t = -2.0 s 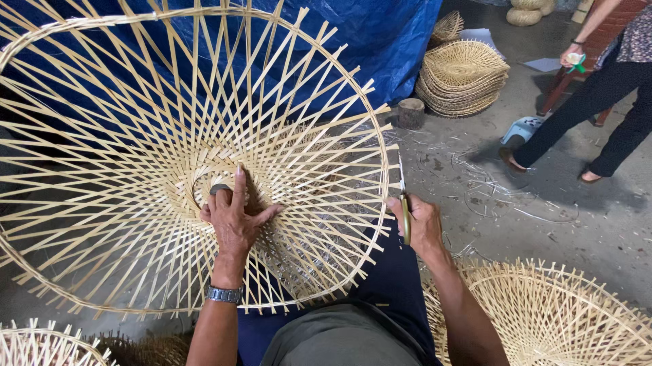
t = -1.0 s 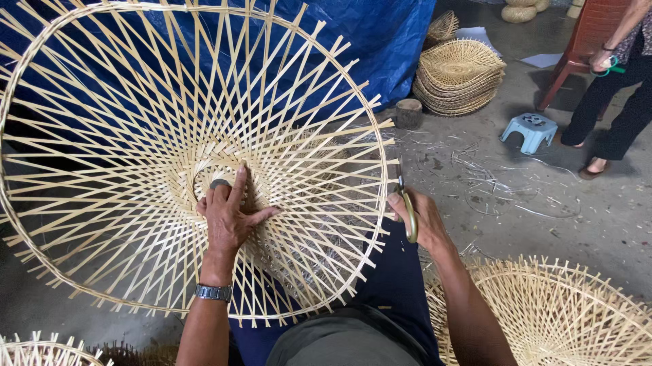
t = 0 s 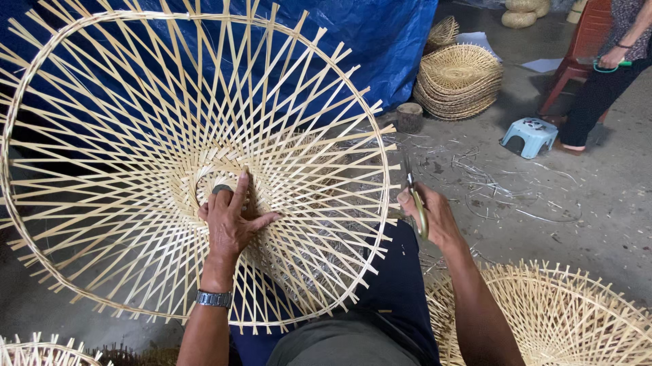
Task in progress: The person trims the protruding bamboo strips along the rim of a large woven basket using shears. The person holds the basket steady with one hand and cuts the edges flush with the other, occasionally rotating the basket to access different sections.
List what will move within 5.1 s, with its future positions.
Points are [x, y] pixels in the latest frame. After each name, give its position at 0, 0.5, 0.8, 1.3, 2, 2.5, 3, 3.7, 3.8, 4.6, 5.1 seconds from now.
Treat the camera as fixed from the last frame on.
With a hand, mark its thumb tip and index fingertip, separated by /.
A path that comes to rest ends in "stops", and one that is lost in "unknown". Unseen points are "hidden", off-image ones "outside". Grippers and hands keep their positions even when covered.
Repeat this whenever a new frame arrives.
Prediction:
large woven bamboo basket: [208, 173] [208, 171] [206, 169] [209, 170] [206, 159] [205, 128] [199, 148] [202, 161] stops
brass-handled shears: [414, 193] [413, 183] [415, 182] [415, 176] [415, 185] [420, 172] [412, 197] [398, 185] [398, 185] [404, 184] [405, 176]
left hand: [279, 223]/[248, 174] [280, 223]/[249, 173] [277, 222]/[246, 171] [281, 223]/[252, 173] [277, 214]/[249, 162] [279, 181]/[239, 127] [268, 182]/[232, 138] [273, 197]/[241, 153] [273, 197]/[241, 155] [273, 199]/[244, 156] [274, 205]/[251, 158]
right hand: [406, 195]/[405, 201] [401, 186]/[409, 198] [403, 185]/[414, 196] [403, 178]/[415, 191] [402, 187]/[399, 191] [406, 168]/[396, 176] [404, 197]/[403, 206] [386, 184]/[393, 197] [386, 183]/[393, 198] [391, 185]/[396, 199] [396, 180]/[396, 190]

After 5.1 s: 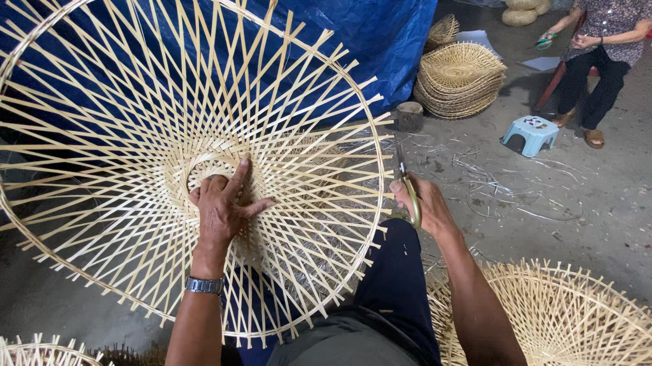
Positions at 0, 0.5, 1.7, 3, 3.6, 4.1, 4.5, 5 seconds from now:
large woven bamboo basket: [201, 166] [205, 170] [210, 175] [207, 151] [208, 171] [211, 172] stops
brass-handled shears: [406, 181] [403, 180] [413, 191] [405, 198] [402, 221] [395, 199] stops
left hand: [273, 209]/[249, 162] [274, 213]/[251, 165] [275, 216]/[256, 171] [271, 198]/[262, 151] [275, 200]/[246, 162] [280, 202]/[252, 165] stops
right hand: [398, 185]/[397, 195] [392, 181]/[403, 198] [401, 194]/[411, 204] [385, 195]/[391, 208] [392, 220]/[397, 223] [383, 194]/[388, 207] [382, 192]/[389, 206] [382, 202]/[394, 217]

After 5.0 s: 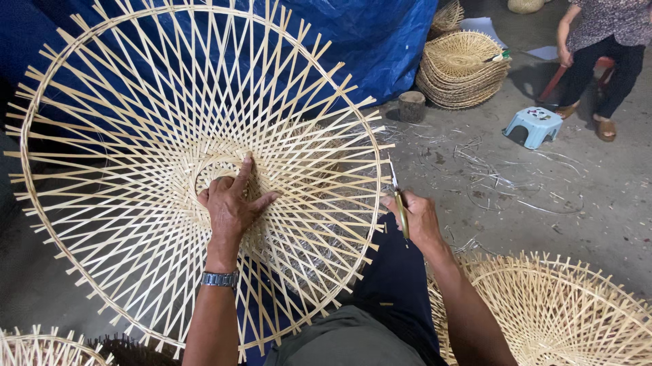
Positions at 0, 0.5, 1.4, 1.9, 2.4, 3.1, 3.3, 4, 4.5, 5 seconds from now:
large woven bamboo basket: [209, 171] [210, 172] [206, 145] [220, 153] [221, 157] [226, 163] [226, 162] [224, 163] [217, 162] [216, 161]
brass-handled shears: [398, 196] [401, 181] [414, 184] [407, 181] [408, 183] [408, 179] [408, 180] [410, 180] [416, 185] [412, 180]
left hand: [279, 198]/[251, 161] [279, 200]/[253, 162] [276, 178]/[253, 131] [280, 190]/[264, 145] [278, 191]/[265, 147] [279, 194]/[267, 155] stops
right hand: [386, 199]/[397, 215] [388, 182]/[399, 194] [402, 185]/[408, 191] [391, 179]/[402, 188] [391, 182]/[404, 190] [395, 184]/[409, 196] [394, 183]/[409, 197] [396, 180]/[410, 194] [401, 188]/[414, 197] [398, 181]/[410, 195]

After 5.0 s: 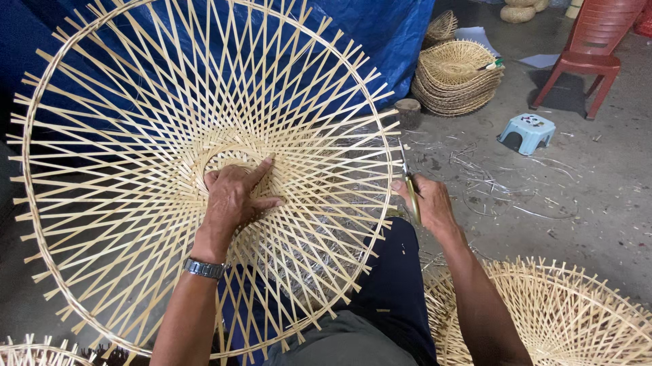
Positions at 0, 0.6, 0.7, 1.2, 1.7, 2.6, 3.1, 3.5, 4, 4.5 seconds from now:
large woven bamboo basket: [216, 167] [217, 165] [217, 175] [221, 185] [211, 171] [212, 167] [206, 162] [209, 163] stops
brass-handled shears: [410, 183] [393, 213] [390, 221] [407, 224] [403, 211] [396, 191] [402, 194] [396, 188] [398, 184] [404, 194]
left hand: [280, 203]/[271, 160] [278, 210]/[270, 164] [288, 211]/[257, 166] [292, 205]/[250, 175] [290, 192]/[252, 157] [289, 186]/[250, 153] [287, 183]/[247, 147] [288, 188]/[252, 152] [289, 191]/[251, 154] [285, 191]/[248, 155]
right hand: [396, 185]/[408, 198] [378, 213]/[378, 212] [372, 219]/[372, 219] [395, 224]/[404, 220] [391, 214]/[397, 214] [381, 189]/[391, 199] [389, 191]/[394, 201] [381, 188]/[389, 195] [386, 182]/[393, 195] [392, 194]/[398, 202]

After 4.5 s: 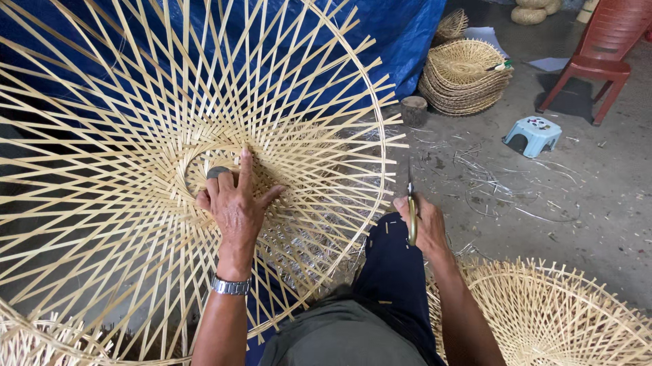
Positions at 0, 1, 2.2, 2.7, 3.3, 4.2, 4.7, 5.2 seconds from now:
large woven bamboo basket: [201, 163] [207, 166] [189, 150] [197, 156] [208, 158] [207, 161] stops
brass-handled shears: [411, 199] [406, 183] [402, 201] [405, 210] [407, 201] stops
left hand: [284, 191]/[245, 151] [288, 195]/[254, 156] [257, 186]/[232, 147] [272, 197]/[244, 152] [282, 197]/[256, 155] [281, 200]/[256, 158] [280, 206]/[259, 165] [280, 206]/[258, 166]
right hand: [398, 200]/[403, 207] [393, 182]/[400, 196] [394, 200]/[390, 214] [397, 210]/[392, 219] [396, 198]/[398, 209] [396, 199]/[396, 214] [400, 196]/[401, 209] [395, 196]/[397, 214]

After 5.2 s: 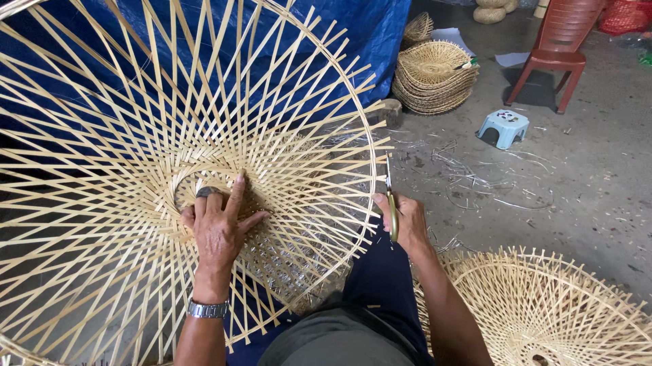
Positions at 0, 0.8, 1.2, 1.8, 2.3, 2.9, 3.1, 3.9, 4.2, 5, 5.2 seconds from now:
large woven bamboo basket: [191, 180] [197, 187] [199, 191] [201, 192] [198, 193] [185, 174] [188, 178] [189, 185] stops
brass-handled shears: [391, 197] [390, 215] [390, 219] [391, 206] [389, 203] [380, 225] [392, 224] [383, 208] [384, 208] [387, 202] [386, 198]
left hand: [265, 214]/[241, 177] [269, 226]/[248, 184] [269, 229]/[249, 192] [270, 229]/[249, 190] [267, 229]/[247, 191] [264, 202]/[215, 163] [263, 203]/[222, 167] [265, 208]/[226, 173] [266, 207]/[227, 174] stops
right hand: [376, 196]/[380, 213] [376, 214]/[378, 222] [378, 221]/[380, 232] [381, 202]/[383, 213] [377, 205]/[381, 219] [365, 224]/[362, 234] [384, 221]/[377, 223] [373, 205]/[376, 219] [373, 206]/[374, 218] [376, 200]/[380, 211] [376, 197]/[378, 210]

